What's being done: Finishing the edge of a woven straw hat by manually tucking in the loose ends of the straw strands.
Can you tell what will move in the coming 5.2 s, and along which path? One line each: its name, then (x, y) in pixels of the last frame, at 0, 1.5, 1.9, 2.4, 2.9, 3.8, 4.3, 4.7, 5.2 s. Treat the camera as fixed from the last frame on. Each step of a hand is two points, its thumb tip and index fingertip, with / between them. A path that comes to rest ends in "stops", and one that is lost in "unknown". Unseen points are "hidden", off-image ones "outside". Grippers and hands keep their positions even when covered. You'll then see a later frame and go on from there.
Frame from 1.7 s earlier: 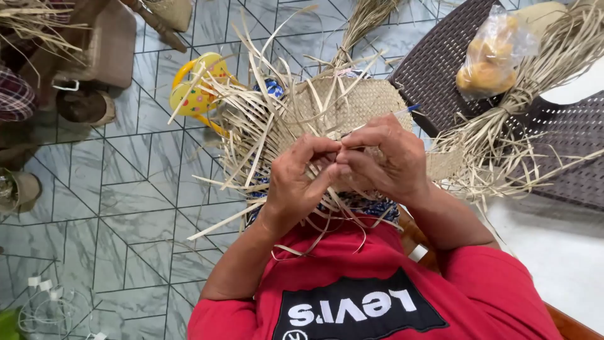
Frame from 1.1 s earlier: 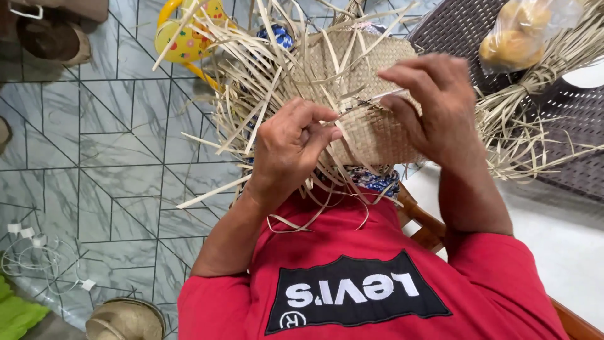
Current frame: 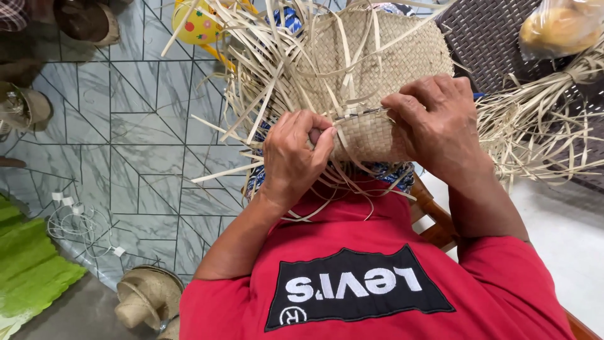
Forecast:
woven straw hat with loose strands: (354, 85) (367, 84) (365, 83) (360, 84) (354, 84) (352, 86) (356, 81) stops
thin metal weaving tool with blue end: (377, 110) (378, 110) (378, 109) (378, 109) (377, 107) (374, 110) (383, 101) (386, 100) (399, 108)
left hand: (332, 128)/(325, 129) (329, 126)/(330, 131) (332, 125)/(333, 127) (333, 122)/(328, 128) (333, 120)/(337, 98) (333, 113)/(335, 119) (352, 113)/(340, 108) (354, 117)/(347, 94) (351, 126)/(357, 123)
right hand: (389, 104)/(386, 104) (394, 102)/(388, 108) (394, 101)/(388, 105) (397, 102)/(385, 101) (395, 105)/(382, 100) (386, 107)/(376, 103) (401, 96)/(386, 95) (396, 96)/(390, 92) (402, 107)/(401, 95)

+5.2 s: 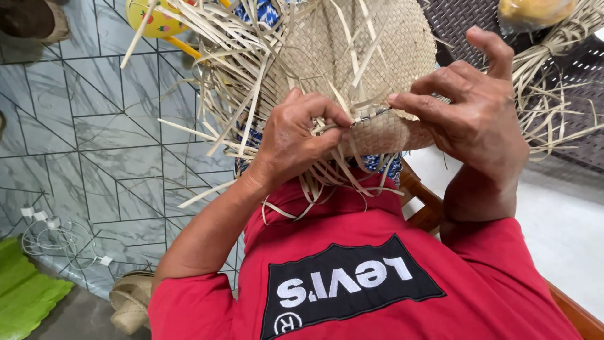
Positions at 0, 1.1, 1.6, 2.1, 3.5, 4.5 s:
woven straw hat with loose strands: (342, 79) (363, 74) (371, 71) (368, 68) (369, 67) (382, 69)
thin metal weaving tool with blue end: (389, 109) (404, 109) (411, 101) (408, 95) (443, 82) (427, 124)
left hand: (339, 128)/(345, 126) (358, 115)/(374, 95) (358, 114)/(365, 85) (368, 98)/(367, 85) (362, 109)/(366, 84) (377, 121)/(375, 98)
right hand: (393, 108)/(390, 95) (422, 93)/(407, 101) (437, 92)/(416, 90) (437, 87)/(412, 80) (463, 71)/(457, 72) (403, 107)/(412, 102)

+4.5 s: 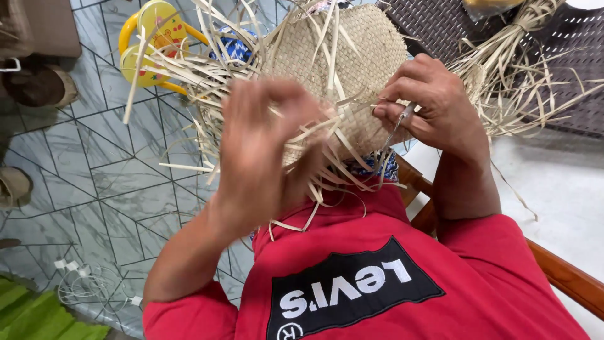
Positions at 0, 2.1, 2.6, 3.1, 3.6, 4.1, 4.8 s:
woven straw hat with loose strands: (330, 87) (316, 83) (315, 97) stops
thin metal weaving tool with blue end: (400, 123) (441, 28) stops
left hand: (323, 135)/(320, 115) outside (326, 153)/(311, 158) (300, 142)/(301, 144) (344, 145)/(324, 142) (334, 119)/(331, 122) (345, 132)/(335, 125)
right hand: (371, 112)/(378, 106) (454, 17)/outside (382, 129)/(381, 91) (356, 127)/(363, 105) (356, 115)/(365, 99) (355, 124)/(356, 104) (362, 97)/(366, 98)

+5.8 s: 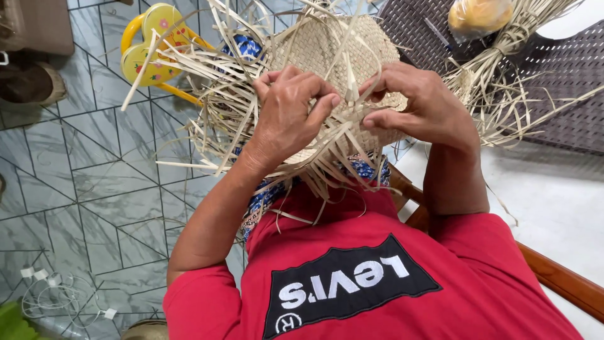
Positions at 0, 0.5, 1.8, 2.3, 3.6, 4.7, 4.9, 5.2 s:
left hand: (337, 95)/(330, 104) (325, 105)/(330, 97) (331, 132)/(314, 129) (302, 125)/(304, 131) (261, 89)/(246, 81) (319, 111)/(320, 112) (330, 116)/(323, 115) (330, 121)/(325, 117)
right hand: (363, 125)/(362, 95) (359, 119)/(360, 95) (355, 101)/(366, 87) (359, 102)/(368, 88) (371, 70)/(389, 61) (324, 135)/(335, 131) (333, 140)/(334, 130) (340, 110)/(340, 103)

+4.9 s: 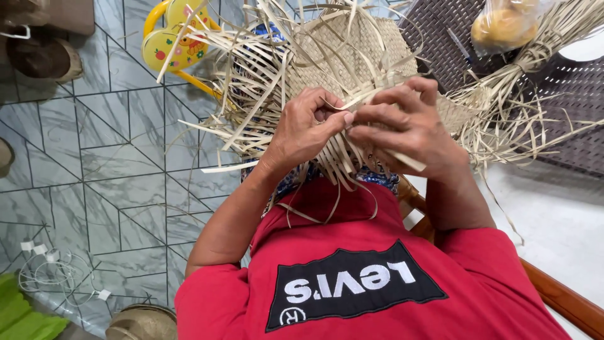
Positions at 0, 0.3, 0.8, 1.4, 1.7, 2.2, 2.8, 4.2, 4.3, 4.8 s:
woven straw hat with loose strands: (347, 85) (349, 82) (345, 84) (351, 80) (351, 80) (356, 76) (351, 81) (353, 83) (352, 84) (345, 88)
left hand: (347, 115)/(339, 114) (346, 120)/(341, 116) (353, 146)/(325, 128) (353, 145)/(355, 142) (356, 138)/(343, 126) (361, 148)/(386, 143) (346, 166)/(353, 155) (341, 139)/(329, 135) (342, 139)/(328, 140) (327, 136)/(321, 137)
right hand: (349, 139)/(351, 129) (359, 110)/(359, 102) (362, 115)/(359, 108) (366, 98)/(365, 94) (367, 101)/(368, 93) (375, 96)/(379, 92) (367, 103)/(370, 101) (362, 129)/(357, 121) (361, 127)/(357, 121) (353, 123)/(351, 118)

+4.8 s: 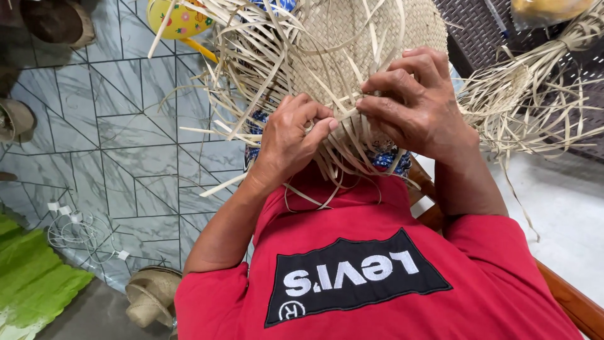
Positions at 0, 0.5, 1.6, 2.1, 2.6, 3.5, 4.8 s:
woven straw hat with loose strands: (357, 68) (355, 67) (353, 69) (351, 70) (358, 67) (346, 62) (339, 64)
left hand: (335, 121)/(329, 121) (332, 115)/(330, 122) (330, 129)/(329, 129) (329, 129)/(332, 129) (327, 125)/(323, 127) (341, 88)/(338, 93) (327, 93)/(329, 90)
right hand: (362, 109)/(361, 104) (349, 104)/(356, 100) (344, 117)/(349, 116) (342, 115)/(346, 119) (418, 62)/(422, 56) (382, 93)/(396, 95) (330, 91)/(334, 89)

